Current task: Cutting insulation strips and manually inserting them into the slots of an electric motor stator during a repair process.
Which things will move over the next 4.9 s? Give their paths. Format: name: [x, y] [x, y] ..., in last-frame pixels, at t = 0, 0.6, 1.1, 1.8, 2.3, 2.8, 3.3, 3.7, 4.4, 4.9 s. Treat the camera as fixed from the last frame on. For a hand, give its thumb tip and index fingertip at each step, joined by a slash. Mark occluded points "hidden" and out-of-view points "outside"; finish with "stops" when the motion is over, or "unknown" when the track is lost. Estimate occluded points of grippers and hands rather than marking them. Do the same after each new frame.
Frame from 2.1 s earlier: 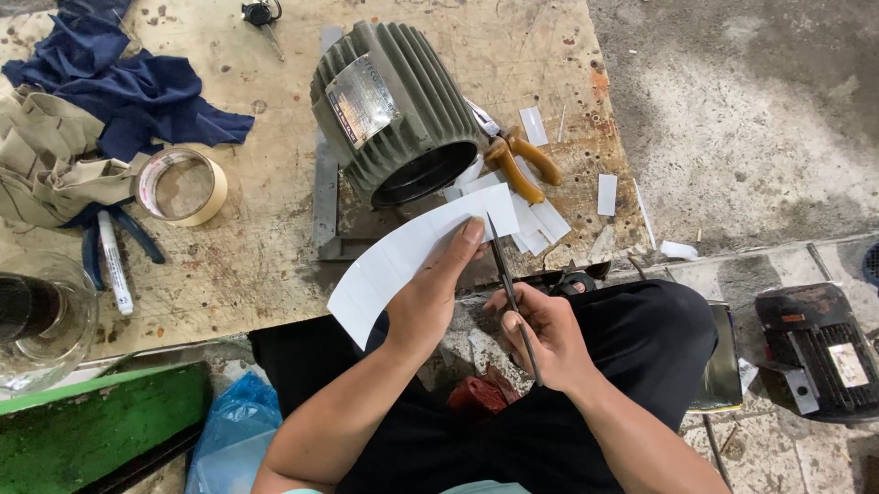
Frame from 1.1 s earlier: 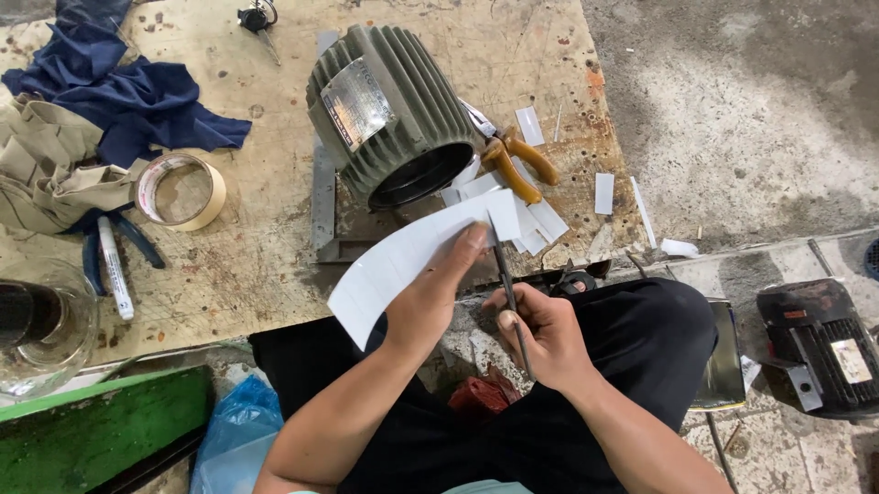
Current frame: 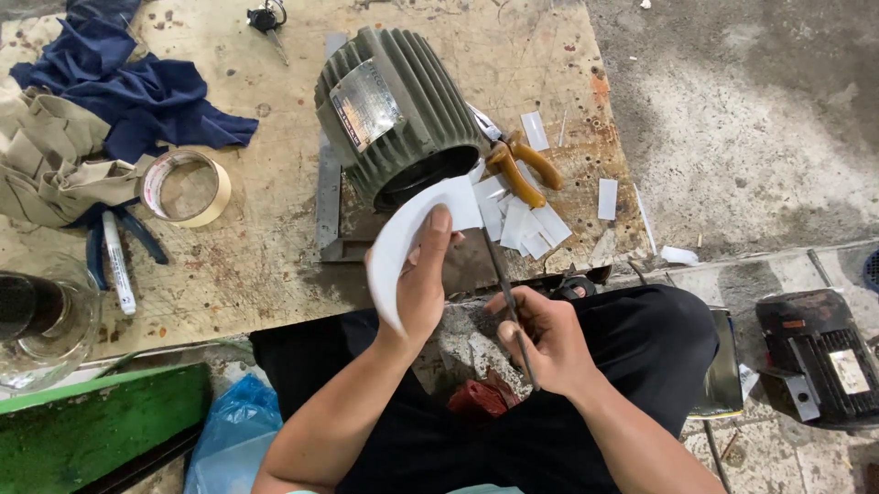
white insulation paper strip: [405, 226] [424, 240] [426, 243] [427, 244] [426, 244] [435, 248] [448, 250] [402, 243] [419, 218] [443, 227]
orange-handled scissors: [507, 295] [508, 294] [511, 295] [512, 295] [512, 293] [515, 293] [523, 287] [519, 285] [505, 292] [515, 290]
left hand: [448, 221]/[453, 210] [475, 240]/[480, 230] [466, 255]/[474, 230] [474, 253]/[476, 218] [476, 257]/[480, 217] [478, 244]/[480, 218] [491, 244]/[496, 233] [455, 216]/[480, 198] [442, 216]/[474, 221] [479, 230]/[480, 216]
right hand: [498, 324]/[488, 312] [505, 310]/[484, 314] [504, 313]/[486, 314] [505, 314]/[488, 315] [506, 313]/[488, 316] [506, 309]/[491, 307] [513, 302]/[496, 303] [511, 303]/[493, 304] [498, 316]/[484, 311] [510, 310]/[492, 314]

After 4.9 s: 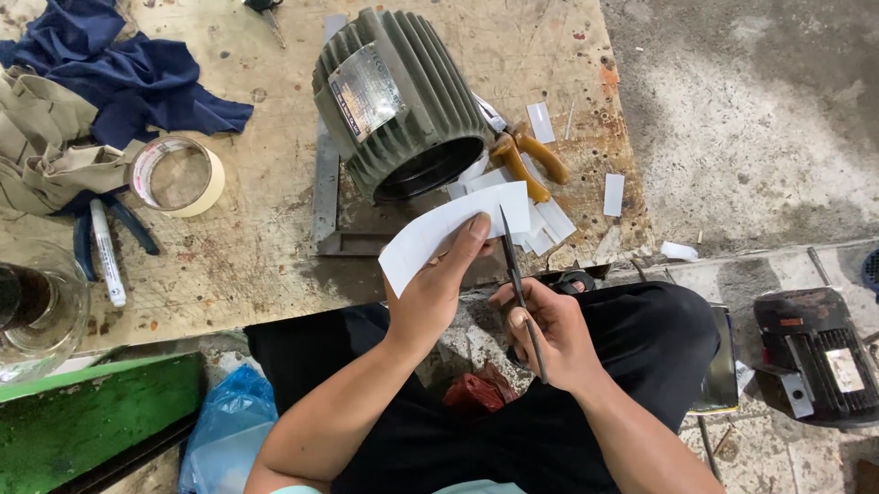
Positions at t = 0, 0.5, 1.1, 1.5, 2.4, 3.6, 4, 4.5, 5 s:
white insulation paper strip: [446, 222] [448, 221] [448, 222] [447, 224] [461, 239] [452, 218] [455, 218] [453, 217] [463, 223]
left hand: [484, 227]/[485, 212] [488, 227]/[486, 209] [488, 230]/[488, 215] [488, 231]/[486, 219] [520, 243]/[516, 249] [490, 227]/[485, 212] [491, 230]/[483, 208] [492, 229]/[484, 206] [506, 237]/[498, 223]

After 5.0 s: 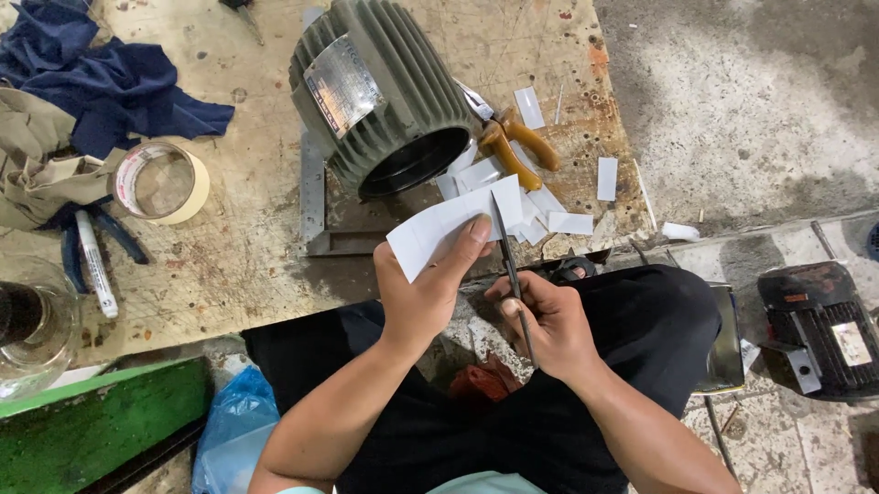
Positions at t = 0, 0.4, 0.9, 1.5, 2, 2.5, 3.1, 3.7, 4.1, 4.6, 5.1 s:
white insulation paper strip: [449, 218] [467, 224] [452, 223] [428, 199] [450, 208] [450, 209] [462, 215] [471, 219] [475, 223] [478, 225] [463, 224]
left hand: [494, 230]/[486, 216] [505, 236]/[498, 226] [500, 229]/[496, 214] [454, 207]/[450, 194] [481, 219]/[467, 200] [481, 219]/[468, 200] [496, 228]/[483, 213] [500, 235]/[487, 217] [507, 237]/[492, 222] [510, 240]/[497, 225] [505, 233]/[498, 228]

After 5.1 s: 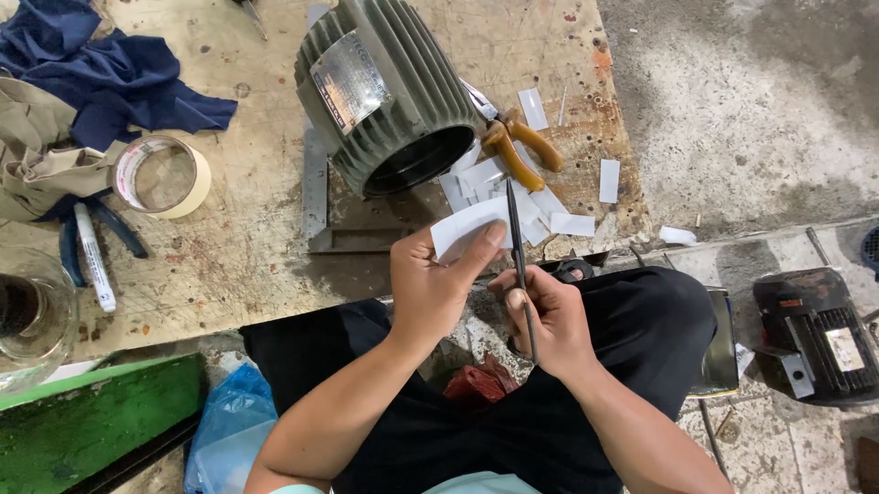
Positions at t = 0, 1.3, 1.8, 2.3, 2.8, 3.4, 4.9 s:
white insulation paper strip: [468, 222] [471, 201] [472, 201] [471, 201] [473, 204] [490, 216] [479, 194]
left hand: [510, 232]/[503, 228] [484, 221]/[470, 201] [484, 221]/[471, 200] [485, 223]/[471, 200] [488, 225]/[472, 205] [507, 236]/[491, 214] [476, 214]/[468, 195]
right hand: [514, 288]/[494, 292] [506, 303]/[488, 302] [505, 304]/[488, 300] [504, 302]/[489, 303] [503, 302]/[488, 300] [511, 297]/[493, 298] [504, 301]/[489, 308]

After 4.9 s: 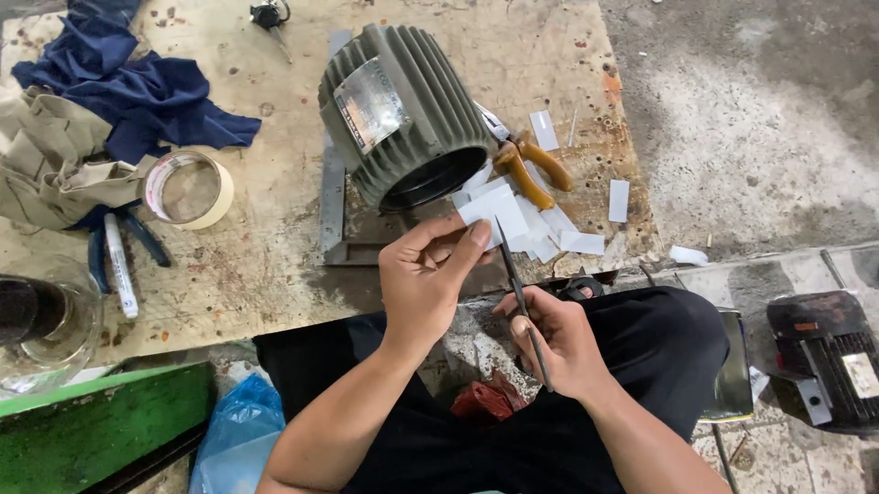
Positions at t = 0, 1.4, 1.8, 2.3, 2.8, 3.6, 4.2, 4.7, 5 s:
white insulation paper strip: [492, 213] [493, 217] [505, 227] [511, 233] [505, 238] [491, 222] [504, 230] [504, 220] [502, 211]
orange-handled scissors: [518, 294] [520, 296] [522, 292] [527, 291] [528, 289] [534, 284] [607, 102] [557, 83] [559, 87]
left hand: [489, 232]/[481, 213] [488, 232]/[478, 214] [502, 246]/[490, 228] [512, 249]/[502, 232] [511, 253]/[502, 239] [490, 234]/[483, 219] [513, 248]/[516, 215] [517, 241]/[512, 210] [508, 235]/[509, 214]
right hand: [515, 317]/[499, 323] [513, 315]/[500, 324] [516, 317]/[501, 321] [518, 312]/[503, 316] [519, 310]/[503, 311] [527, 311]/[508, 313] [588, 146]/[600, 135] [572, 105]/[577, 73] [606, 178]/[604, 162]

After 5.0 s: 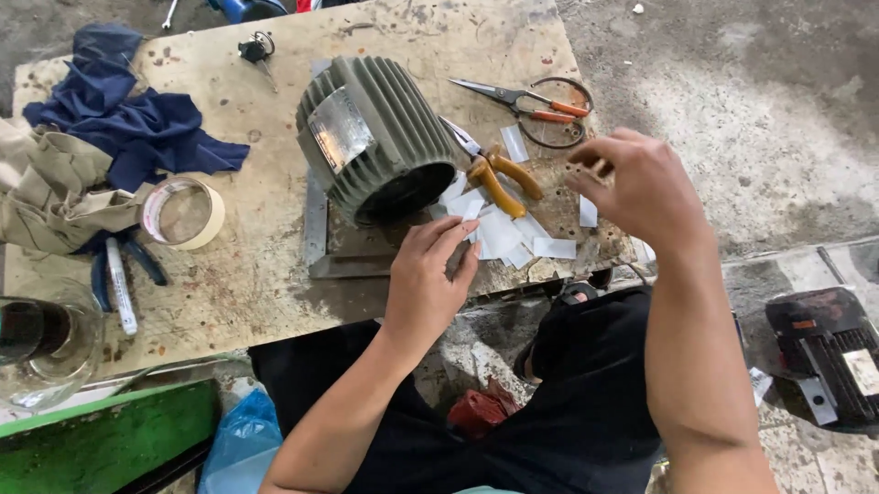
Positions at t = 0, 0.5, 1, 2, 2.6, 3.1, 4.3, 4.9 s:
white insulation paper strip: [470, 220] [464, 232] [472, 223] [476, 247] [476, 245] [478, 239] [451, 235] [456, 238]
yellow-handled long-nose pliers: [489, 165] [489, 165] [489, 165] [547, 229] [540, 246] [524, 251] [518, 250] [496, 263]
small white insulation paper rectangle: [588, 210] [563, 222] hidden hidden [537, 213] stops
left hand: [477, 243]/[476, 223] [468, 246]/[467, 218] [465, 243]/[473, 229] [470, 251]/[468, 231] [473, 251]/[472, 233] [474, 250]/[477, 233] [448, 239]/[451, 230] [455, 253]/[446, 231]
right hand: [574, 184]/[571, 170] [559, 217]/[557, 193] [504, 214]/[515, 179] [511, 241]/[489, 236] [483, 247]/[484, 247] [485, 232]/[480, 234] [477, 271]/[481, 255] [485, 276]/[464, 223]

